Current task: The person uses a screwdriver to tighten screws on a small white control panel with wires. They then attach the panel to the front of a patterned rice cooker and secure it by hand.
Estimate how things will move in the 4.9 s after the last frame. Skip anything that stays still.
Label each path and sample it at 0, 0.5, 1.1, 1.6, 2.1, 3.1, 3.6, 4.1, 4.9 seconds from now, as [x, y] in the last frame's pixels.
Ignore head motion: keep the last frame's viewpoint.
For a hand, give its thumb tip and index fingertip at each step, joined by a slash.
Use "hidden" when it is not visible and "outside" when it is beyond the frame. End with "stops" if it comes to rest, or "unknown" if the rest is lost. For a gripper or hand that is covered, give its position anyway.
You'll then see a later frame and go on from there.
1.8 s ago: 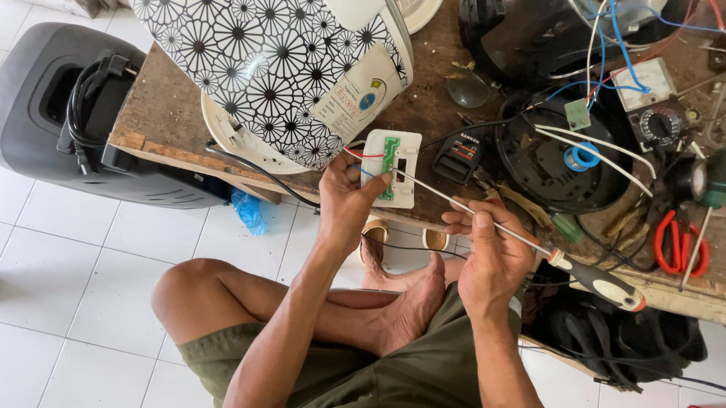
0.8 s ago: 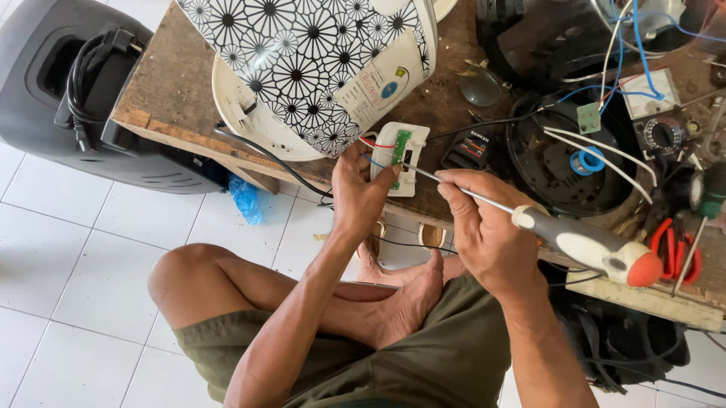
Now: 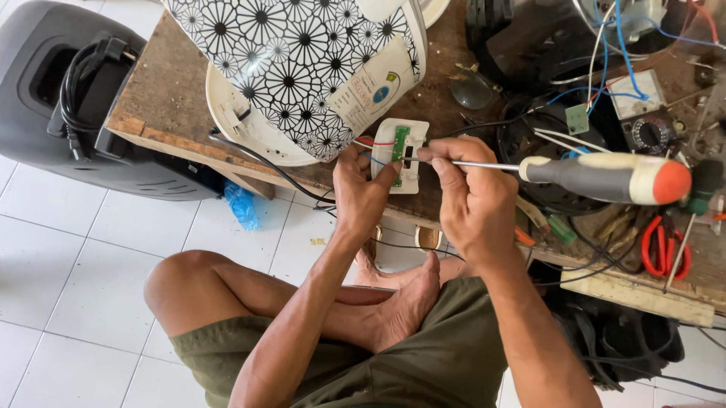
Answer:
long screwdriver with grey and white handle: [533, 169] [534, 144] [545, 110] [546, 122] [534, 151] [539, 216] [529, 230] [514, 243] [525, 238]
left hand: [399, 164]/[379, 143] [392, 164]/[367, 143] [397, 163]/[379, 157] [396, 161]/[383, 154] [394, 164]/[385, 156] [393, 163]/[380, 161] [392, 165]/[384, 148] [389, 164]/[381, 144] [389, 167]/[382, 140]
right hand: [436, 155]/[431, 146] [429, 144]/[433, 146] [458, 152]/[489, 97] [575, 130]/[585, 73] [568, 173]/[624, 112] [568, 239]/[583, 218] [543, 252]/[565, 237] [525, 275]/[544, 248] [527, 258]/[544, 241]

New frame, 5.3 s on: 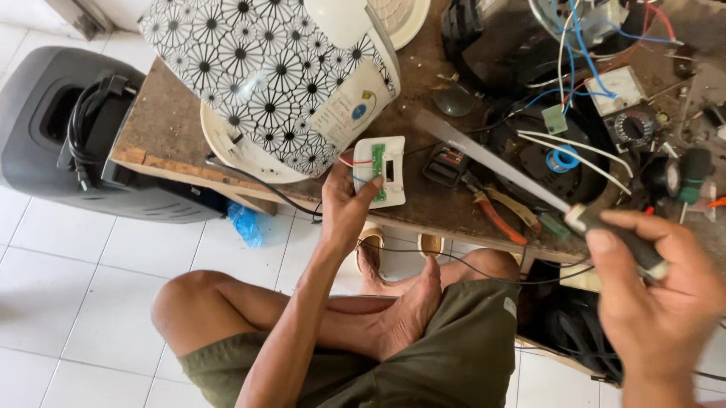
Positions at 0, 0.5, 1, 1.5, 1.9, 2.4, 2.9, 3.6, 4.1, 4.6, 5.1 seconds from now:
long screwdriver with grey and white handle: [567, 211] [457, 140] [430, 147] [430, 147] [430, 147] [430, 147] [430, 147] [430, 147] [430, 147] [442, 148] [488, 186]
white control panel with green circuit board: [379, 171] [377, 198] [379, 201] [362, 197] [362, 183] [362, 160] [345, 163] [360, 180] [377, 176] [372, 168] [371, 164]
left hand: [381, 181]/[371, 159] [371, 200]/[354, 164] [371, 202]/[348, 160] [359, 209]/[362, 185] [357, 194]/[360, 166] [314, 190]/[304, 174] [328, 186]/[324, 164] [321, 193]/[322, 168] [343, 216]/[331, 197] [378, 185]/[379, 186] [372, 180]/[379, 182]
right hand: [584, 231]/[595, 216] [459, 170]/[476, 141] [395, 215]/[397, 199] [367, 229]/[370, 216] [346, 220]/[373, 183] [341, 191]/[386, 131] [329, 185]/[374, 134] [352, 209]/[373, 140] [389, 185]/[408, 151] [429, 177]/[443, 159] [482, 204]/[489, 191]

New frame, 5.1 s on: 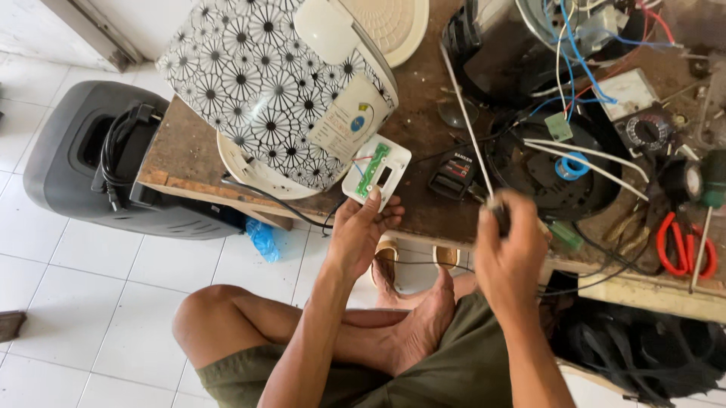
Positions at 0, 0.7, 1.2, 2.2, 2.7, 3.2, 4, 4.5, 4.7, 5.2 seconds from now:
long screwdriver with grey and white handle: [490, 190] [462, 279] [469, 283] [484, 265] [470, 253] [469, 238] [480, 244] [478, 244] [477, 243] [485, 247]
white control panel with green circuit board: [377, 172] [376, 168] [376, 168] [380, 164] [378, 163] [381, 158] [382, 158] [365, 171] stops
left hand: [377, 188]/[385, 189] [374, 188]/[381, 182] [374, 188]/[382, 186] [381, 188]/[387, 188] [387, 187]/[391, 186] [393, 188]/[390, 180] [399, 185]/[387, 175] [389, 199]/[363, 208] [385, 207]/[366, 238] [407, 197]/[415, 181]
right hand: [487, 208]/[494, 195] [476, 306]/[476, 290] [482, 304]/[479, 287] [495, 280]/[501, 259] [477, 261]/[477, 260] [470, 240]/[469, 236] [478, 250]/[483, 245] [474, 249]/[479, 245] [473, 249]/[478, 246] [480, 253]/[486, 249]

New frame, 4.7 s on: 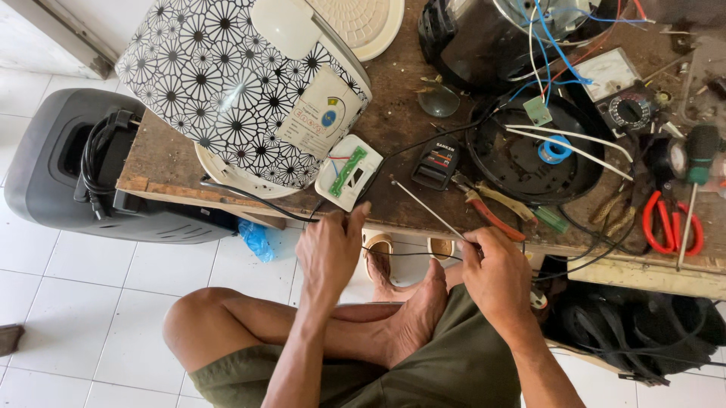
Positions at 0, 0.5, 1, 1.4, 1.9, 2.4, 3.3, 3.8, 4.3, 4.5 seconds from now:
long screwdriver with grey and white handle: [463, 237] [470, 240] [452, 244] [446, 249] [440, 253] [435, 252] [431, 252] [425, 271] [441, 230] [448, 230]
left hand: [369, 206]/[352, 238] [391, 194]/[399, 177] [359, 191]/[360, 159] [348, 196]/[359, 159] [352, 191]/[353, 163] [367, 195]/[365, 180] [370, 200]/[369, 190] [370, 204]/[375, 195] [370, 194]/[374, 181] [371, 193]/[377, 180]
right hand: [460, 243]/[465, 239] [468, 246]/[473, 241] [459, 256]/[459, 256] [454, 260]/[449, 249] [446, 263]/[441, 251] [444, 263]/[438, 250] [439, 263]/[434, 251] [425, 270]/[408, 264] [438, 231]/[441, 230] [440, 228]/[451, 225]

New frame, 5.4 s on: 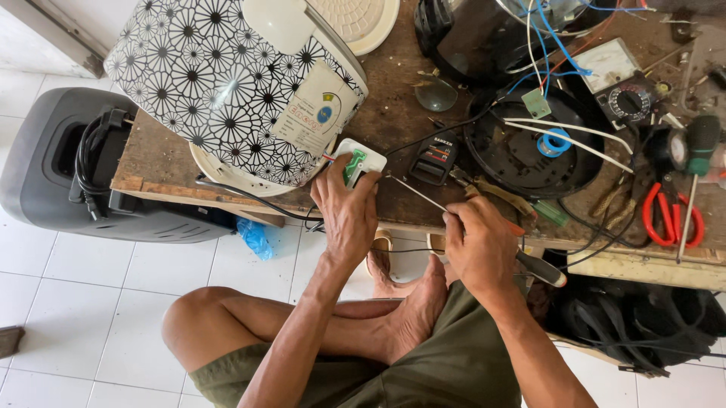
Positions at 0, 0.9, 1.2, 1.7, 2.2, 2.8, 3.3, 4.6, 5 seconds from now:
long screwdriver with grey and white handle: [465, 220] [475, 190] [476, 198] [499, 211] stops
white control panel with green circuit board: [358, 164] [354, 170] [351, 187] [352, 194] [331, 190] [341, 158] [332, 163] [290, 116] [308, 119]
black and white patterned rice cooker: [238, 82] [238, 82] [238, 82] [238, 82] [238, 82] [238, 82] [238, 82] [205, 41] [204, 45]
left hand: [373, 185]/[377, 177] [367, 196]/[349, 163] [366, 205]/[334, 172] [366, 213]/[317, 178] [323, 209]/[303, 190] [333, 194]/[336, 172] [321, 195]/[325, 175] [276, 145]/[257, 149] [262, 147]/[254, 144]
right hand: [446, 211]/[448, 207] [465, 183]/[454, 179] [468, 197]/[459, 180] [377, 172]/[357, 172] [360, 183]/[345, 158] [320, 194]/[347, 130] [314, 192]/[350, 132] [284, 168]/[329, 92] [304, 158]/[329, 88]

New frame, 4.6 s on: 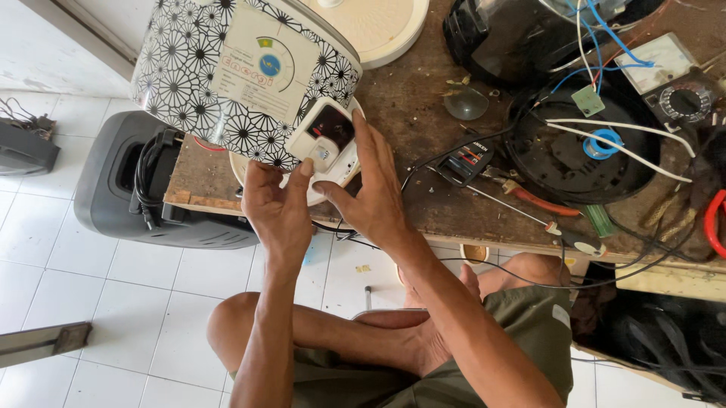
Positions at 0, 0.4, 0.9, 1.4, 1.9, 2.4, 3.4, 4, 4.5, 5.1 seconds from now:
white control panel with green circuit board: [321, 134] [338, 135] [319, 134] [313, 130] [315, 121] [320, 119] [309, 117] [355, 134] [357, 127] [325, 126]
black and white patterned rice cooker: [244, 70] [244, 73] [241, 72] [239, 72] [242, 64] [238, 69] [227, 72] [230, 72] [232, 74] [233, 77]
left hand: [308, 161]/[291, 166] [295, 163]/[288, 161] [283, 161]/[286, 159] [296, 159]/[283, 162] [289, 154]/[286, 153] [283, 146]/[290, 146] [278, 144]/[275, 172] [276, 145]/[287, 146] stops
right hand: [316, 182]/[358, 109] [335, 172]/[358, 104] [330, 170]/[339, 98] [319, 167]/[336, 96] [316, 161]/[327, 127] [316, 169]/[337, 91] [308, 162]/[330, 82] [370, 162]/[345, 113] [386, 142]/[344, 112] [326, 176]/[338, 97]

